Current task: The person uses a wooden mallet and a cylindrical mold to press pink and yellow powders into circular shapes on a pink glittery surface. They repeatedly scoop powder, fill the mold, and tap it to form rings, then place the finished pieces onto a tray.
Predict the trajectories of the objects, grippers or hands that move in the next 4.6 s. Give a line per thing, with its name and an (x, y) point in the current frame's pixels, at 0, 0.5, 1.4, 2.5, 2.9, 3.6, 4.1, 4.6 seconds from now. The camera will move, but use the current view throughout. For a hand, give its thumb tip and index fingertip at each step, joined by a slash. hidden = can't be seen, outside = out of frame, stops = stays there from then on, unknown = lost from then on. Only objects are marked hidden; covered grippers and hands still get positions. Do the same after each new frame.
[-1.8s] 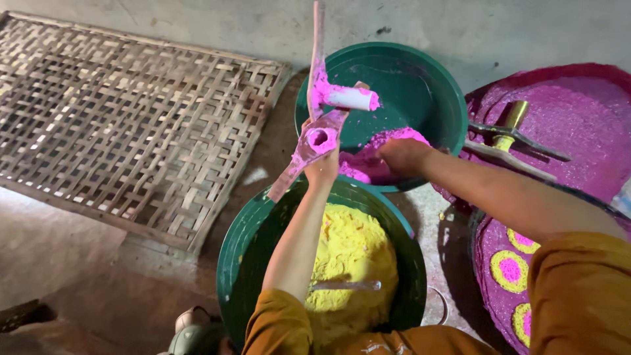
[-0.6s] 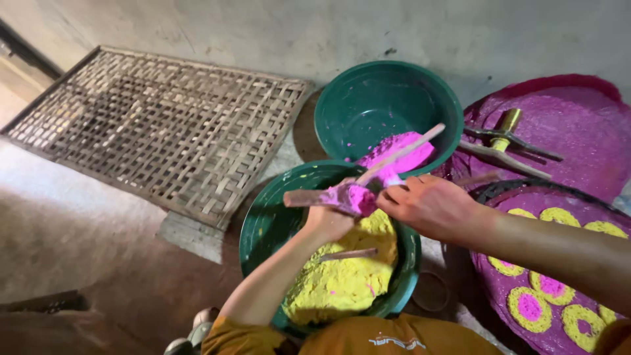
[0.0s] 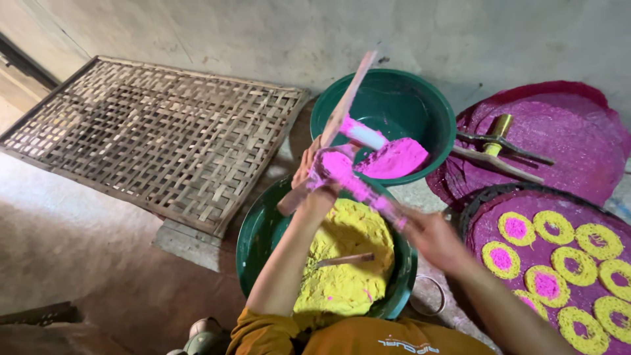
wooden dough press with brass cylinder and pink-stained plunger: (333, 156) (352, 170) (346, 185) (318, 148) (405, 211) (516, 309) outside outside
wooden spatula stick with pink dough: (383, 205) (418, 204) (480, 208) (399, 153) (395, 145) stops
magenta mesh mat with yellow dough rings: (557, 271) (557, 271) (557, 271) (557, 271) (557, 271) (557, 271) (586, 301) (585, 298)
round black plastic tray: (552, 264) (552, 264) (552, 264) (552, 264) (552, 264) (552, 264) (576, 290) (586, 296)
left hand: (343, 165)/(323, 136) (355, 188)/(333, 145) (347, 192)/(351, 172) (320, 173)/(321, 165) (386, 249)/(393, 211) (495, 337)/(485, 308) (505, 327)/(486, 296) (538, 243)/(524, 222)
right hand: (401, 225)/(389, 200) (428, 203)/(413, 193) (402, 206)/(398, 197) (396, 140)/(398, 113) (466, 191)/(461, 129) outside outside outside

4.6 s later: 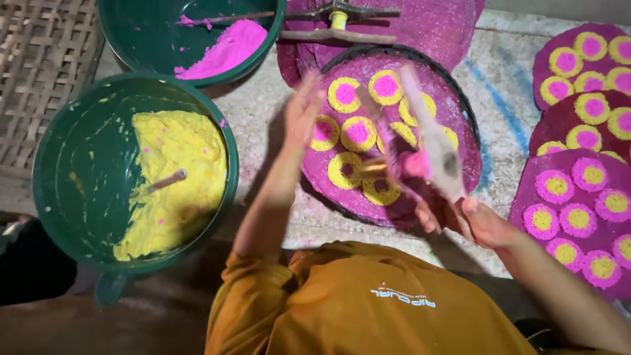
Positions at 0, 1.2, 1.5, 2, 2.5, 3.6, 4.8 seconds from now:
wooden dough press with brass cylinder and pink-stained plunger: (422, 160) (400, 155) (421, 156) (427, 145) (433, 125) (468, 149) (473, 96)
magenta mesh mat with yellow dough rings: (385, 138) (397, 123) stops
left hand: (324, 93)/(319, 71) (321, 97)/(337, 92) (354, 89)/(368, 94) (365, 68)/(383, 76) (377, 48)/(390, 62) (423, 73)/(436, 83) (436, 5)/(450, 20)
right hand: (468, 198)/(418, 196) (444, 166)/(422, 199) (460, 173)/(450, 200) (468, 161)/(446, 179) (467, 141)/(461, 166) (509, 166)/(500, 194) (513, 105)/(501, 138)

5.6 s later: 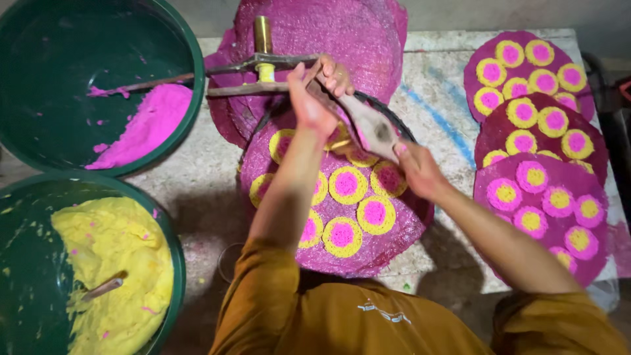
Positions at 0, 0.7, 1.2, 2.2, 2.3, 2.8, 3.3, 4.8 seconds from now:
wooden dough press with brass cylinder and pink-stained plunger: (365, 126) (418, 107) (404, 110) stops
magenta mesh mat with yellow dough rings: (335, 187) (336, 186) (327, 186) (318, 199) (318, 198) (333, 208) (351, 208) (550, 255)
left hand: (302, 60)/(324, 73) (256, 229)/(249, 216) (259, 224)/(248, 208) (252, 231)/(239, 213) (252, 232)/(238, 215) (270, 224)/(246, 202) (266, 221)/(265, 208) (328, 216)/(324, 196)
right hand: (401, 145)/(395, 155) (421, 137)/(442, 134) (396, 153)/(404, 144) (394, 150)/(399, 147) (396, 149)/(402, 145) (401, 147)/(400, 144) (390, 141)/(385, 136) (472, 179)/(481, 167)

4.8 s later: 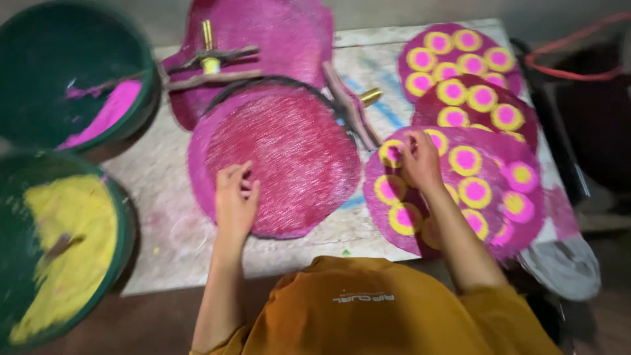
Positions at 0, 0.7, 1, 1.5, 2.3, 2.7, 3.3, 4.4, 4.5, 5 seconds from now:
wooden dough press with brass cylinder and pink-stained plunger: (353, 104) (368, 102) (368, 123) (327, 176) (217, 259) (218, 331) (21, 259) outside outside outside
wooden spatula stick with pink dough: (107, 86) (107, 86) (107, 86) (107, 86) (107, 86) (107, 86) (107, 86) (107, 86) (107, 86) (117, 76)
thin white ring mold: hidden (170, 236) (230, 192) stops
magenta mesh mat with yellow dough rings: (449, 192) (355, 205) (355, 205) (355, 205) (355, 205) (355, 205) (355, 205) hidden hidden hidden
red glittery mesh mat: (281, 163) (268, 173) (260, 167) (257, 164) (226, 158) stops
left hand: (256, 185)/(250, 165) (151, 243)/(146, 242) (200, 189)/(192, 183) (194, 160)/(185, 160) (210, 260)/(211, 219) (167, 341)/(175, 324) outside outside outside outside
right hand: (403, 147)/(410, 135) (351, 139)/(359, 135) (338, 169)/(336, 174) (312, 222)/(313, 212) (252, 266)/(241, 245) (180, 344)/(204, 307) outside outside outside (18, 71)/(32, 71)

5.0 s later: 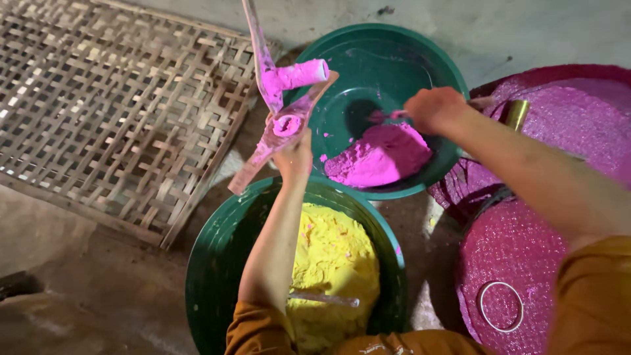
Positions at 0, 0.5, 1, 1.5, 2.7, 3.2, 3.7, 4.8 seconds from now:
wooden dough press with brass cylinder and pink-stained plunger: (284, 105) (285, 106) (280, 104) (352, 209) (368, 239) (362, 241) (343, 174) (432, 236)
wooden spatula stick with pink dough: (406, 113) (412, 148) (380, 155) (440, 163) (487, 214) (466, 235) (377, 193) hidden
left hand: (304, 128)/(280, 109) (307, 128)/(287, 111) (299, 125)/(276, 110) (370, 228)/(350, 180) (383, 273)/(374, 220) (374, 258)/(372, 219) (358, 192)/(336, 155) (410, 294)/(416, 260)
right hand: (418, 120)/(418, 119) (410, 159)/(405, 156) (384, 180)/(371, 171) (460, 210)/(433, 196) (434, 296)/(421, 280) (411, 282)/(405, 268) (405, 251)/(396, 208) (537, 231)/(520, 151)

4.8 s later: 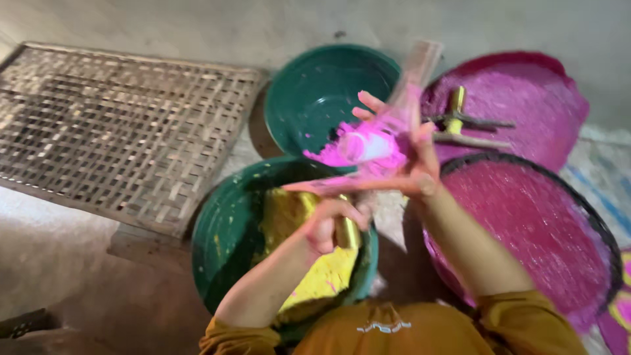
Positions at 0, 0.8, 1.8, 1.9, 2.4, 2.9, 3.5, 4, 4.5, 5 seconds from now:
wooden dough press with brass cylinder and pink-stained plunger: (365, 168) (594, 300) (538, 282) (544, 280) (525, 271) (552, 268) (609, 273) outside outside outside
thin white ring mold: (463, 257) (463, 257) (463, 257) (463, 257) (463, 257) (463, 257) (526, 298) (527, 298) (513, 249) (512, 270)
left hand: (360, 225)/(367, 202) (572, 325)/(580, 301) (455, 233)/(471, 240) (461, 234)/(475, 240) (447, 221)/(461, 231) (473, 219)/(499, 222) (513, 305)/(491, 250) (528, 322)/(517, 264) (494, 251)/(457, 216) (517, 292)/(521, 287)
right hand: (419, 136)/(408, 91) outside (592, 302)/(586, 338) (598, 302)/(593, 333) (569, 297)/(565, 311) (599, 294)/(593, 308) outside/(610, 311) outside outside outside

